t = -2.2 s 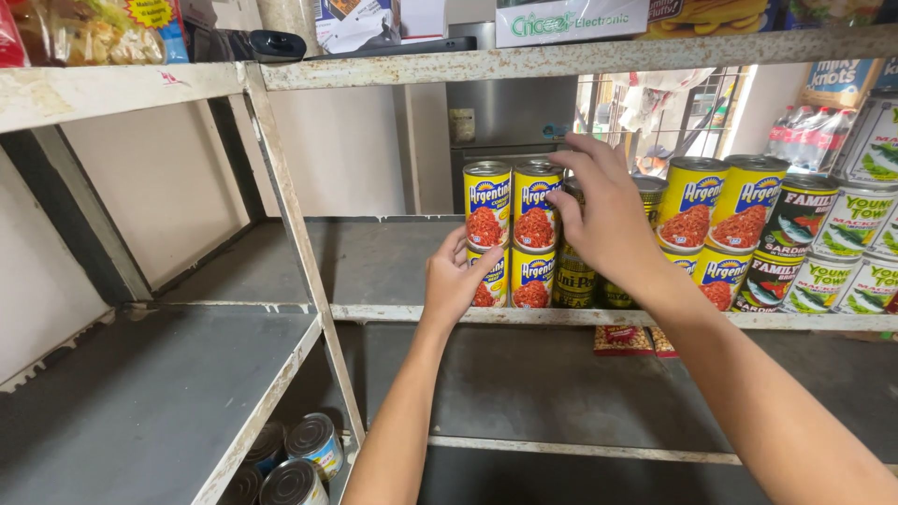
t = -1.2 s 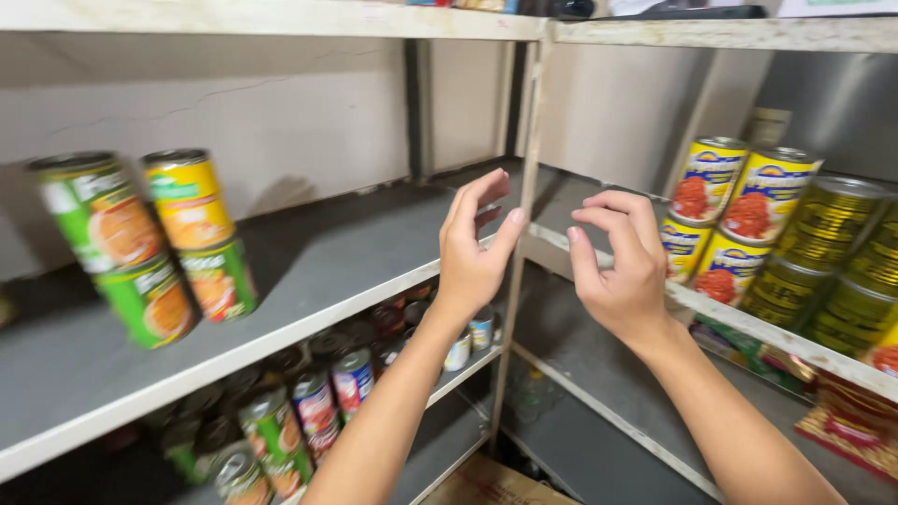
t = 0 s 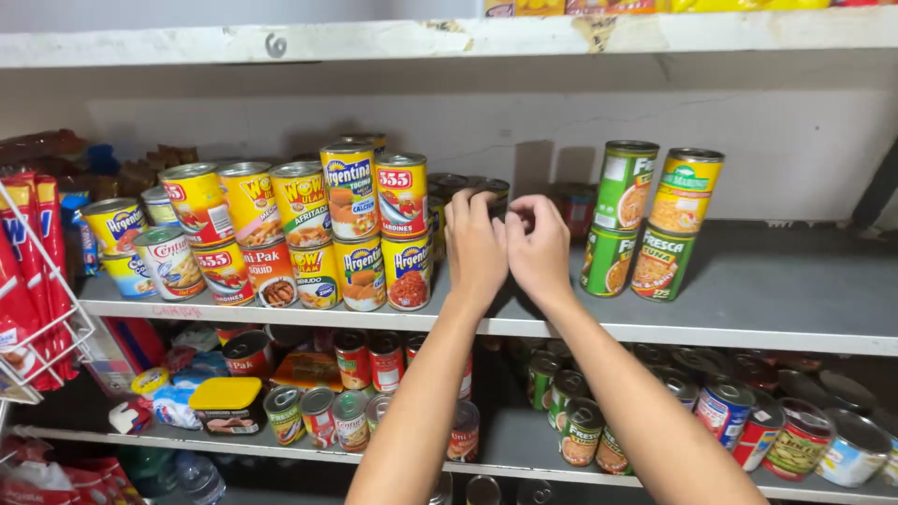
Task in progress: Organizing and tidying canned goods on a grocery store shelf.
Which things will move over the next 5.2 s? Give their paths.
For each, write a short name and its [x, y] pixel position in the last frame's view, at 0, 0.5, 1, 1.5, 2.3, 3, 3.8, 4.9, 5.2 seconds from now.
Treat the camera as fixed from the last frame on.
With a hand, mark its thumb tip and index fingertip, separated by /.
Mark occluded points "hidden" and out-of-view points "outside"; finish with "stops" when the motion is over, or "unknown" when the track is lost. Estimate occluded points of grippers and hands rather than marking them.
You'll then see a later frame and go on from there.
yellow Argentina corned beef can: hidden hidden hidden hidden [449, 188] [479, 211] [481, 186] outside outside
yellow Argentina corned beef can: hidden hidden hidden hidden [501, 192] [511, 207] [529, 169] outside hidden
left hand: [498, 221]/[492, 195] [496, 224]/[488, 184] [494, 226]/[481, 174] [478, 221]/[472, 187] [478, 222]/[470, 191] [495, 216]/[465, 185] [501, 177]/[451, 143] outside outside
right hand: [512, 211]/[518, 204] [499, 216]/[501, 165] [494, 222]/[496, 166] [497, 210]/[511, 173] [504, 215]/[513, 170] [502, 224]/[520, 185] [515, 187]/[539, 130] outside unknown

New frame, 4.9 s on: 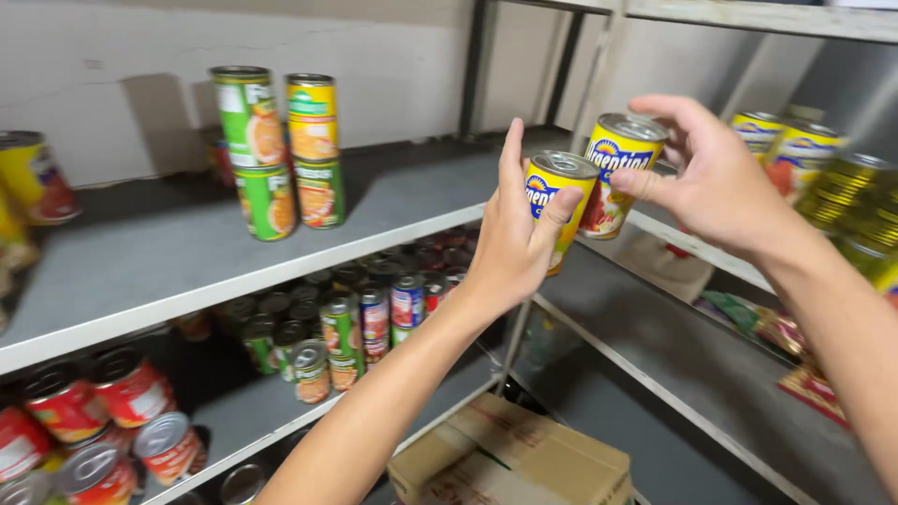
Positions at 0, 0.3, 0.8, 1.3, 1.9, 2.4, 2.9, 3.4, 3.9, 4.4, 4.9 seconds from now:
yellow Argentina corned beef can: [556, 208] [645, 243] [641, 216] [632, 188] [646, 189] [651, 195] [653, 201] [651, 200] stops
yellow Argentina corned beef can: [616, 175] [766, 182] [805, 149] [750, 141] [721, 138] [708, 133] [721, 133] [688, 124] [676, 129] [669, 133] [677, 145]
left hand: [579, 188]/[514, 120] [680, 227]/[613, 162] [665, 197]/[630, 174] [655, 173]/[632, 155] [669, 180]/[644, 160] [671, 193]/[648, 172] [675, 208]/[648, 172] [668, 199]/[657, 166] [670, 178]/[680, 141] [673, 172]/[671, 149] [673, 174]/[673, 152]
right hand: [617, 181]/[628, 109] [773, 183]/[792, 112] [806, 157]/[854, 74] [744, 140]/[793, 70] [717, 129]/[756, 70] [704, 125]/[741, 73] [719, 122]/[755, 73] [687, 119]/[707, 78] [682, 131]/[687, 87] [686, 125]/[692, 86] [728, 126]/[741, 106]

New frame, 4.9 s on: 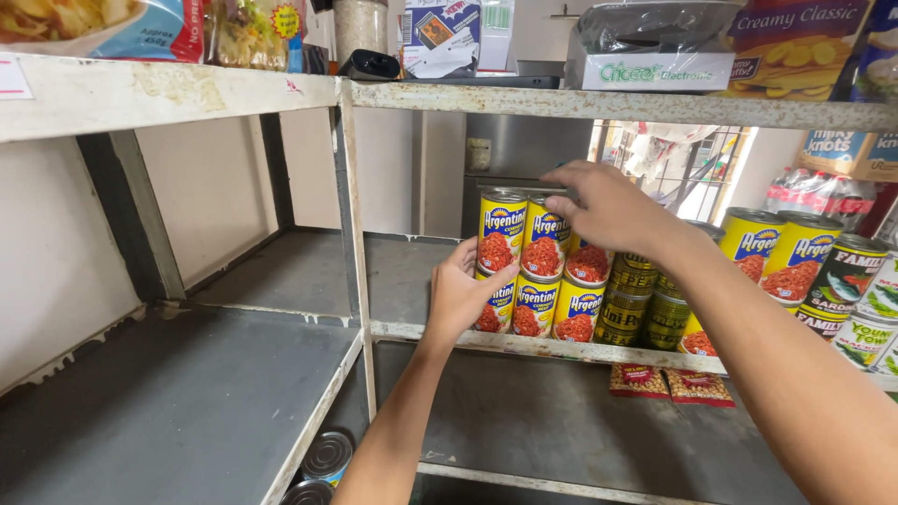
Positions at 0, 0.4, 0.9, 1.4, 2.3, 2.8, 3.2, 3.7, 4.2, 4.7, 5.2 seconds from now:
yellow Argentina corned beef can: [492, 302] [493, 301] [494, 303] [490, 302] [541, 304] [541, 304] [541, 304] hidden hidden hidden hidden
yellow Argentina corned beef can: [500, 231] [502, 232] [503, 232] [498, 232] [544, 231] [544, 231] [544, 231] hidden hidden hidden hidden
left hand: [514, 266]/[493, 236] [515, 268]/[493, 238] [516, 270]/[489, 234] [510, 271]/[480, 235] [508, 262]/[446, 232] [547, 347]/[524, 304] outside unknown
right hand: [551, 205]/[547, 178] [558, 211]/[557, 191] [571, 219]/[570, 181] [586, 215]/[585, 171] [673, 262]/[683, 255] [602, 399]/[621, 392] outside unknown

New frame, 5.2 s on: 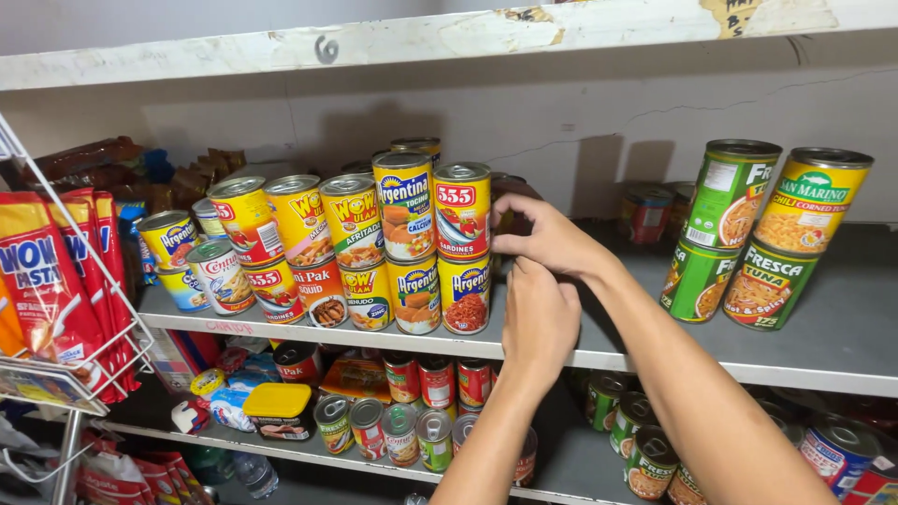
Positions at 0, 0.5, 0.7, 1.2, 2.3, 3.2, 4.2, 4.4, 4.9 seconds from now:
yellow Argentina corned beef can: hidden [509, 254] [548, 249] [565, 290] [445, 338] [434, 339] [481, 387] [567, 418] outside
yellow Argentina corned beef can: [464, 293] [464, 293] [464, 293] [464, 293] [464, 293] [464, 293] [606, 362] [731, 448] outside
yellow and red 555 sardines can: [462, 210] [462, 210] [462, 210] [462, 210] [541, 203] [597, 282] stops
left hand: [559, 279]/[536, 264] [571, 280]/[561, 276] [579, 280]/[576, 267] [575, 287]/[524, 239] [445, 333]/[402, 287] [430, 333]/[391, 290] [441, 382]/[431, 325] [529, 408]/[514, 350] outside/[836, 503]
right hand: [493, 243]/[495, 227] [516, 246]/[542, 241] [544, 233]/[557, 217] [580, 246]/[586, 209] [524, 222]/[566, 170] [517, 285]/[533, 243] [617, 325]/[605, 299] [754, 403]/[715, 374] outside

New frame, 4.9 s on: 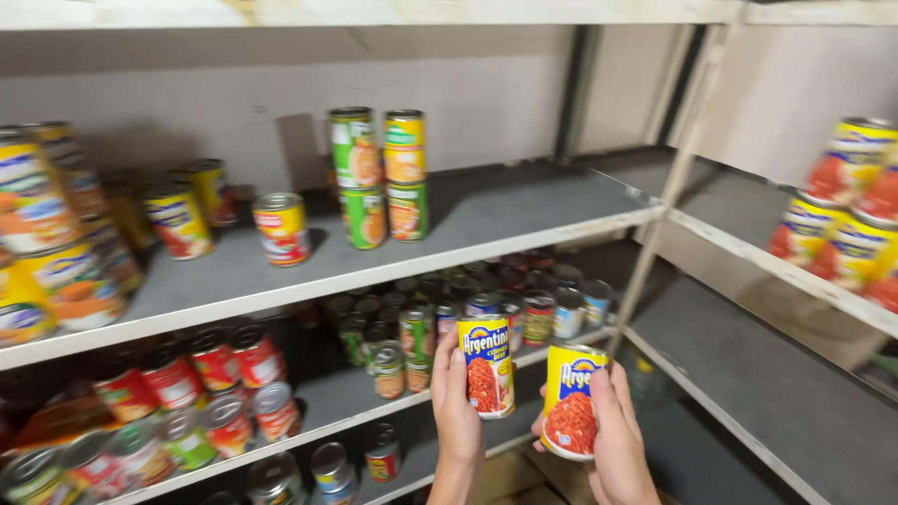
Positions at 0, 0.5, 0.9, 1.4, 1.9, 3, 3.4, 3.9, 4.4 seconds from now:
yellow Argentina corned beef can: [485, 365] [606, 372] [647, 322] [660, 253] [704, 210] [731, 225] [729, 223] [728, 229] [718, 221]
yellow Argentina corned beef can: [572, 401] [712, 411] [725, 355] [728, 288] [770, 289] [779, 261] [788, 202] [747, 149] [748, 155]
left hand: [453, 354]/[462, 329] [618, 364]/[600, 330] [663, 320]/[651, 279] [670, 254]/[664, 209] [708, 209]/[715, 171] [729, 222]/[736, 187] [728, 225]/[740, 177] [716, 178]/[737, 174] [723, 192]/[736, 181]
right hand: [605, 370]/[574, 362] [751, 392]/[724, 365] [756, 341]/[748, 324] [738, 268]/[762, 259] [775, 264]/[804, 258] [772, 226]/[813, 216] [775, 157]/[825, 136] [720, 127]/[774, 97] [725, 140]/[761, 114]

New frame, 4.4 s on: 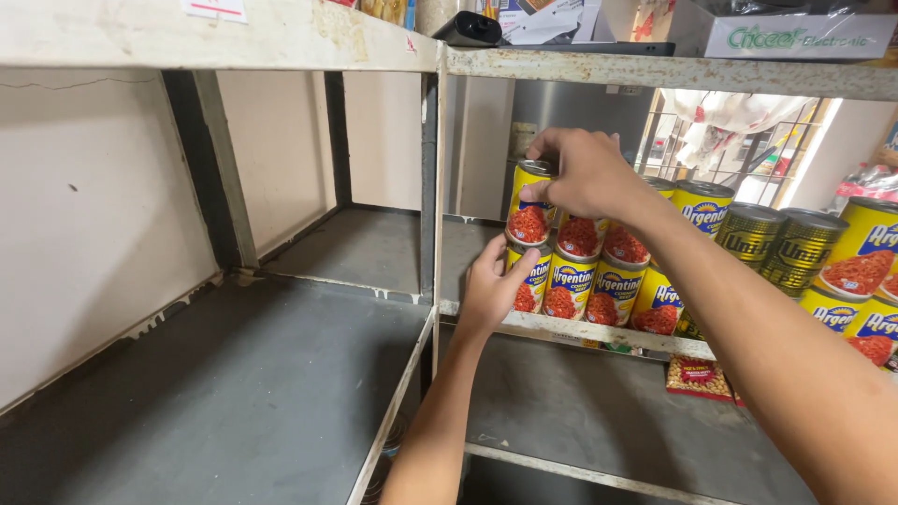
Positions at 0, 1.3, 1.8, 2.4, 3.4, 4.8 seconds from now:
yellow Argentina corned beef can: [526, 279] [526, 283] [528, 285] [526, 287] [606, 287] hidden
left hand: [532, 252]/[524, 231] [535, 255]/[524, 233] [538, 257]/[526, 235] [544, 269]/[526, 245] [580, 287]/[517, 242] unknown
right hand: [523, 196]/[536, 158] [545, 197]/[547, 164] [578, 181]/[579, 148] [723, 141]/[711, 129] outside/[854, 187] unknown

